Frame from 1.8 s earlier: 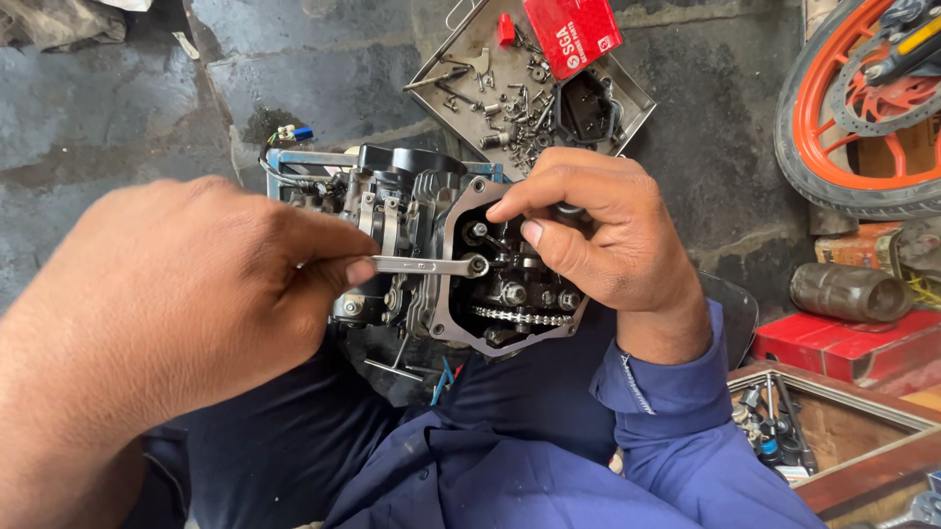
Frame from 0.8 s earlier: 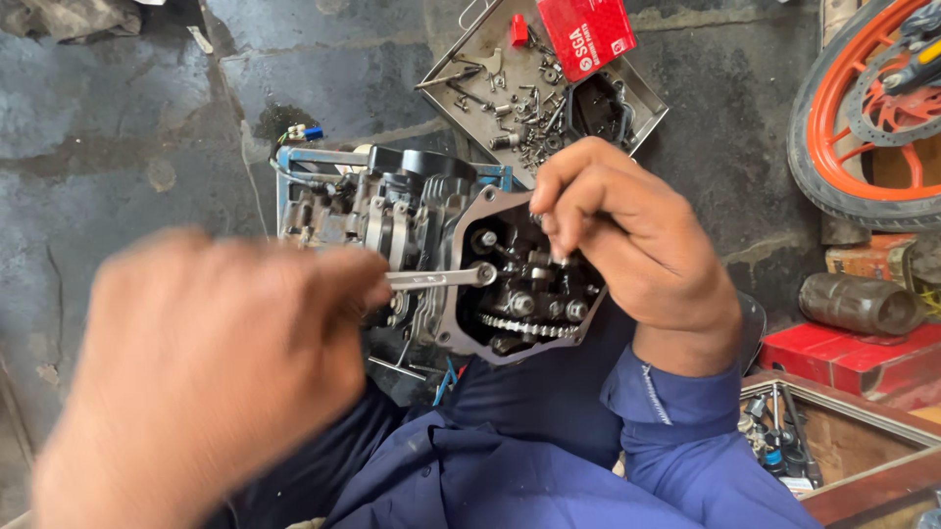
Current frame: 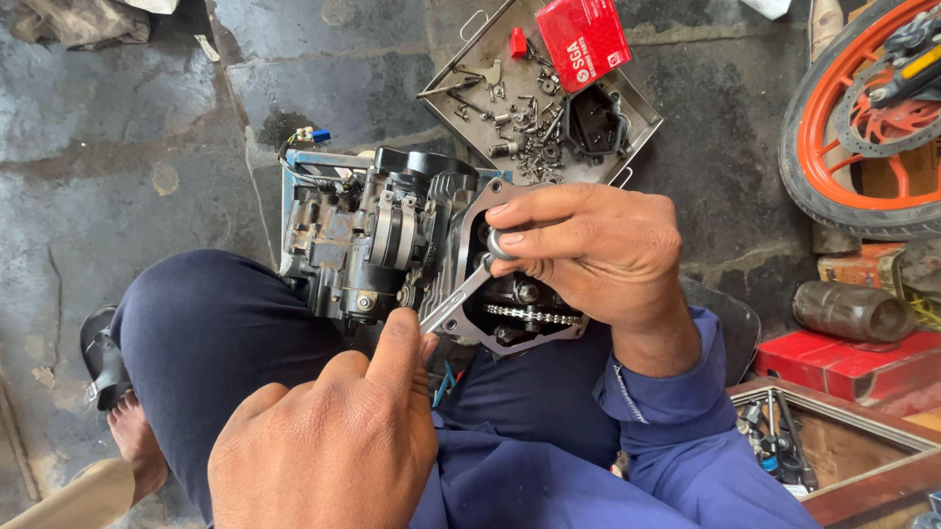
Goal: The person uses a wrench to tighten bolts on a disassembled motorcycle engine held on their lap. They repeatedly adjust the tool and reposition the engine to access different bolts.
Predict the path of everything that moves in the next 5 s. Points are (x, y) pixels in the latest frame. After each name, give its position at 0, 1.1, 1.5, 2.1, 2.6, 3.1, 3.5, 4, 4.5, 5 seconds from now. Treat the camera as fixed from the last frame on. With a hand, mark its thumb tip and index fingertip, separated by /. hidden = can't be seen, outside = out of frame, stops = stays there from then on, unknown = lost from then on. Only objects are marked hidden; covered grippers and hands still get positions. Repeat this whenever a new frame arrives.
silver ring wrench: (447, 306) (448, 317) (432, 291) (423, 262) (414, 225) (478, 204) (348, 13) (377, 38) (397, 77) (435, 118)
knurled tappet adjusting tool: (501, 242) (504, 269) (517, 228) (527, 213) (551, 217) (665, 183) (686, 262) (662, 274) (637, 274) (632, 272)
left hand: (413, 347)/(399, 318) (416, 357)/(398, 331) (395, 331)/(380, 304) (369, 279)/(382, 224) (401, 243)/(313, 130) (467, 196)/(394, 147) (365, 61)/(370, 111) (395, 77)/(397, 130) (412, 114)/(411, 153) (447, 141)/(428, 166)
right hand: (501, 251)/(509, 240) (496, 301)/(517, 262) (517, 255)/(541, 219) (531, 237)/(559, 193) (559, 247)/(596, 184) (712, 167)/(682, 152) (598, 288)/(602, 240) (580, 273)/(587, 253) (565, 275)/(577, 257) (560, 272)/(571, 254)

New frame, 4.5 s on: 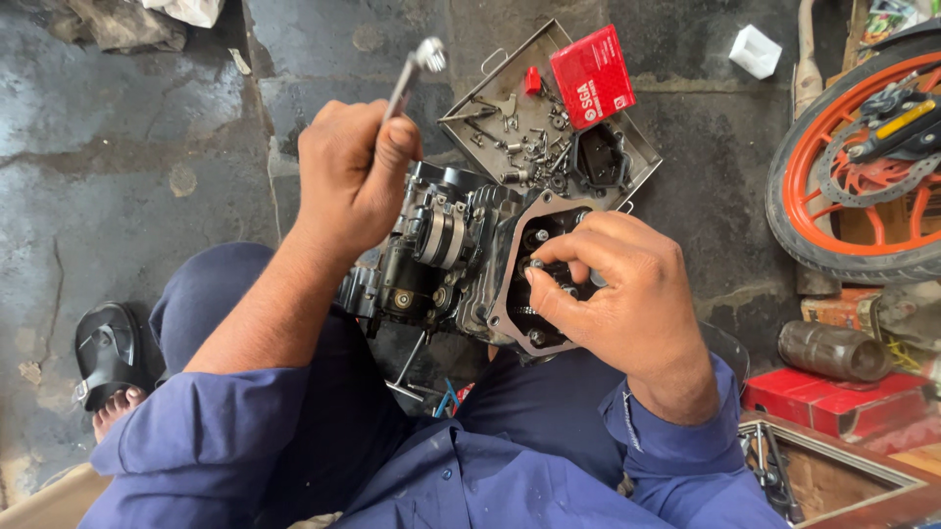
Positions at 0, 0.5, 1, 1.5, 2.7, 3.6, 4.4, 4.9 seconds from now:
silver ring wrench: (401, 91) (431, 129) (435, 131) (434, 134) (464, 275) (470, 245) (458, 273) (474, 299)
knurled tappet adjusting tool: (598, 278) (595, 277) (602, 256) (596, 251) hidden hidden hidden (547, 260)
left hand: (412, 122)/(407, 159) (440, 148)/(421, 172) (439, 153)/(410, 179) (438, 159)/(411, 185) (437, 274)/(454, 231) (447, 235)/(429, 219) (426, 287)/(440, 246) (442, 331)/(444, 278)
right hand: (536, 276)/(547, 260) (532, 274)/(543, 257) (538, 255)/(549, 237) (535, 252)/(545, 237) (527, 294)/(527, 271) (518, 294)/(528, 271) (582, 246)/(581, 222) (536, 265)/(545, 243)

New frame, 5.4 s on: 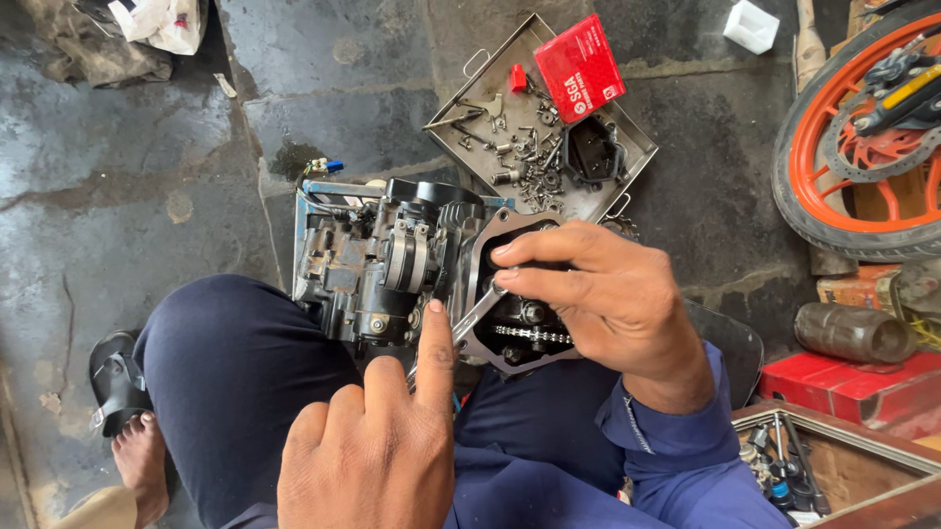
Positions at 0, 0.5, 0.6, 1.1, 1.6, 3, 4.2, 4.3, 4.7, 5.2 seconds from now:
silver ring wrench: (468, 320) (465, 320) (465, 320) (465, 320) (453, 271) (504, 223) (386, 95) (388, 89) (424, 128) (439, 144)
knurled tappet adjusting tool: (501, 282) (493, 281) (493, 281) (500, 269) (532, 201) (625, 171) hidden hidden hidden hidden
left hand: (405, 386)/(431, 295) (409, 387)/(429, 298) (409, 386)/(429, 296) (402, 388)/(428, 298) (401, 298)/(434, 238) (510, 100)/(474, 132) outside/(342, 84) outside/(344, 84) (365, 20)/(361, 103) (391, 31)/(374, 112)
right hand: (536, 285)/(506, 275) (529, 292)/(496, 286) (528, 293)/(495, 284) (507, 299)/(502, 274) (533, 203)/(524, 170) (663, 169)/(635, 153) (554, 284)/(554, 252) (557, 282)/(561, 249) (554, 279)/(555, 256) (551, 279)/(554, 256)

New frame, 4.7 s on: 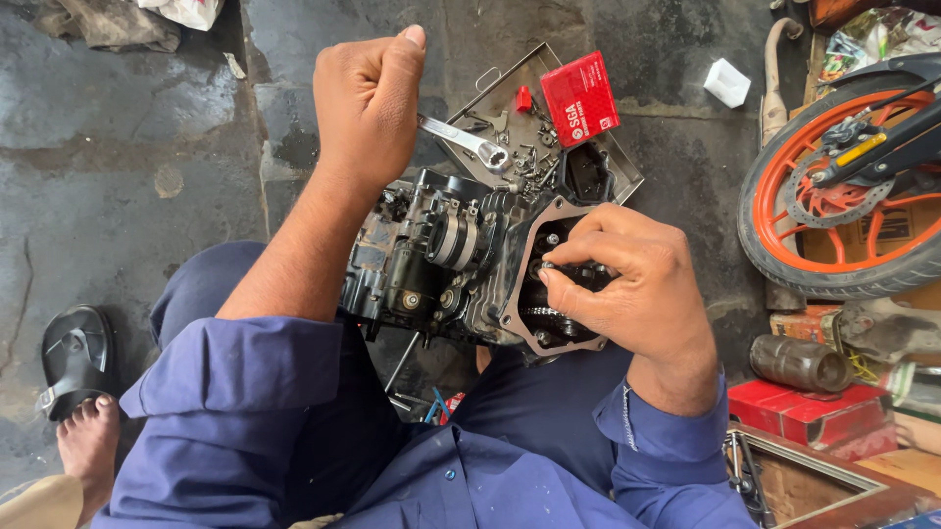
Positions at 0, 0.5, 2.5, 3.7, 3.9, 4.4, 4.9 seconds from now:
silver ring wrench: (447, 132) (460, 147) hidden (539, 240) (542, 238) (522, 243) (523, 282)
knurled tappet adjusting tool: hidden hidden (655, 227) (634, 246) (638, 241) (618, 234) (618, 240)
left hand: (410, 31)/(392, 103) (434, 43)/(405, 112) unknown
right hand: (551, 278)/(555, 256) (548, 278)/(553, 257) (611, 230)/(615, 221) (601, 251)/(608, 235) (608, 244)/(607, 236) (591, 231)/(585, 232) (618, 259)/(591, 229)

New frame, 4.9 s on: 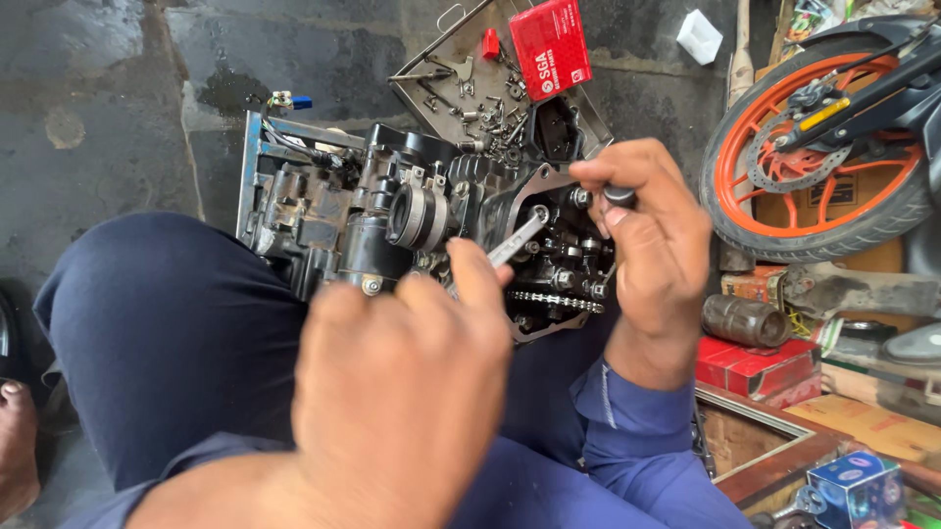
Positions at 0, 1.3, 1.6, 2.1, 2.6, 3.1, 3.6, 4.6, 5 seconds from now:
silver ring wrench: (509, 247) (486, 269) (487, 271) (473, 257) (445, 225) (408, 201) (451, 186) (505, 291) (486, 239)
knurled tappet adjusting tool: (617, 195) (545, 211) (546, 212) (580, 191) (536, 156) (535, 175) (560, 162) (599, 170) (601, 177)
left hand: (482, 267)/(443, 281) (425, 336)/(437, 267) (431, 334)/(437, 272) (413, 310)/(421, 253) (402, 246)/(380, 210) (370, 162)/(325, 143) (435, 149)/(403, 142) (472, 287)/(482, 264) (488, 320)/(454, 212)
right hand: (616, 218)/(587, 182) (537, 225)/(536, 217) (535, 227)/(539, 212) (572, 198)/(584, 182) (531, 169)/(524, 132) (523, 186)/(517, 151) (555, 170)/(539, 137) (605, 175)/(579, 146) (607, 185)/(584, 152)

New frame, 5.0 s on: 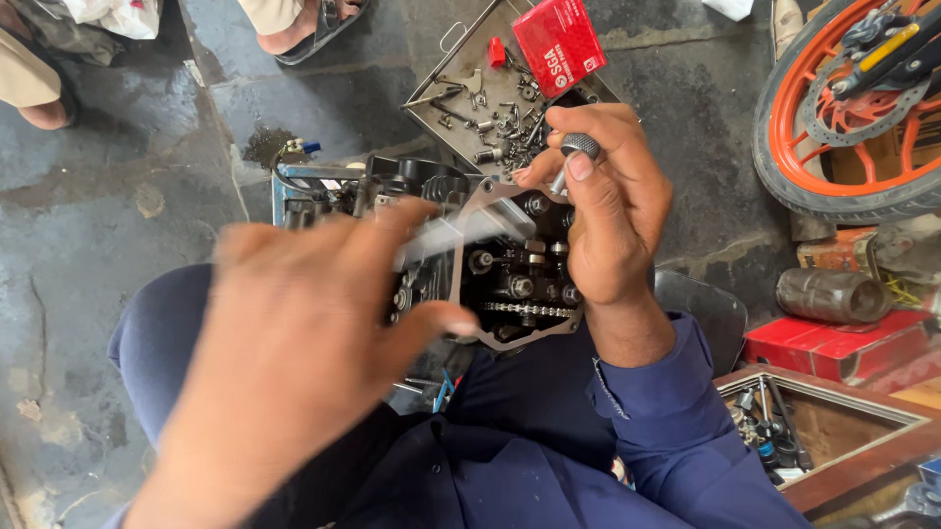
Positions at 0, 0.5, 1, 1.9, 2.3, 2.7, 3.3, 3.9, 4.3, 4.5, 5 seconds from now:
silver ring wrench: (448, 235) (438, 255) (425, 262) (430, 278) (439, 300) (440, 302) (439, 303) (437, 298) (430, 279) (432, 277) (420, 255)
knurled tappet adjusting tool: (576, 151) (566, 170) (533, 176) (517, 166) (503, 255) (487, 262) (485, 263) (483, 263) (486, 260) (533, 144) (493, 179)
left hand: (462, 317)/(412, 212) (391, 257)/(387, 254) (355, 274)/(389, 247) (388, 306)/(400, 269) (414, 329)/(405, 283) (419, 330)/(400, 288) (418, 333)/(398, 292) (408, 315)/(402, 270) (382, 321)/(398, 258) (382, 313)/(394, 262) (394, 300)/(401, 231)
right hand: (582, 158)/(555, 128) (567, 182)/(547, 142) (526, 184)/(512, 148) (502, 178)/(502, 138) (499, 258)/(505, 237) (484, 277)/(496, 255) (476, 278)/(492, 258) (484, 275)/(491, 258) (486, 270)/(497, 249) (503, 151)/(516, 121) (478, 179)/(467, 152)

